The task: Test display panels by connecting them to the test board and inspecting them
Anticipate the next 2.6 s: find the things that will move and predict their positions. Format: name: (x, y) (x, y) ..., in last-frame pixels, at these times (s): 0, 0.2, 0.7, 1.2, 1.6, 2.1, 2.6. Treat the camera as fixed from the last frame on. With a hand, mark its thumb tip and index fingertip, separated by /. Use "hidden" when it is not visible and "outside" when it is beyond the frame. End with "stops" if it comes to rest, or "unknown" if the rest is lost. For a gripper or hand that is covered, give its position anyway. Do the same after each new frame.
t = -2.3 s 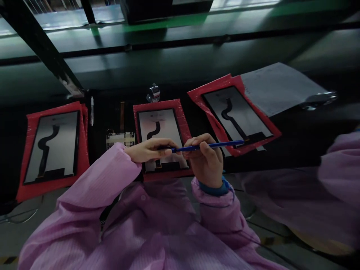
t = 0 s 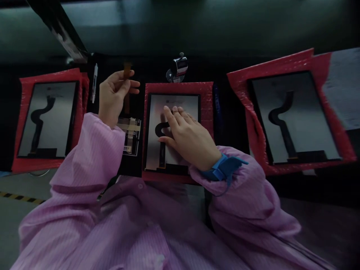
amber test board flex cable: (127, 84) (132, 84) (142, 91) (154, 119) (156, 131) (161, 131) hidden
black curved display ribbon cable: (160, 133) (160, 133) (162, 132) (164, 142) (165, 144) (167, 143) (168, 143)
left hand: (219, 79)/(217, 79) (214, 74)/(219, 85) (232, 88)/(230, 100) (238, 110)/(235, 117) (236, 123)/(231, 128) (238, 125)/(232, 130) (240, 123)/(230, 127)
right hand: (241, 140)/(247, 110) (242, 139)/(247, 111) (240, 126)/(254, 91) (248, 115)/(243, 129) (243, 125)/(248, 133) (242, 126)/(245, 132) (243, 125)/(243, 131)

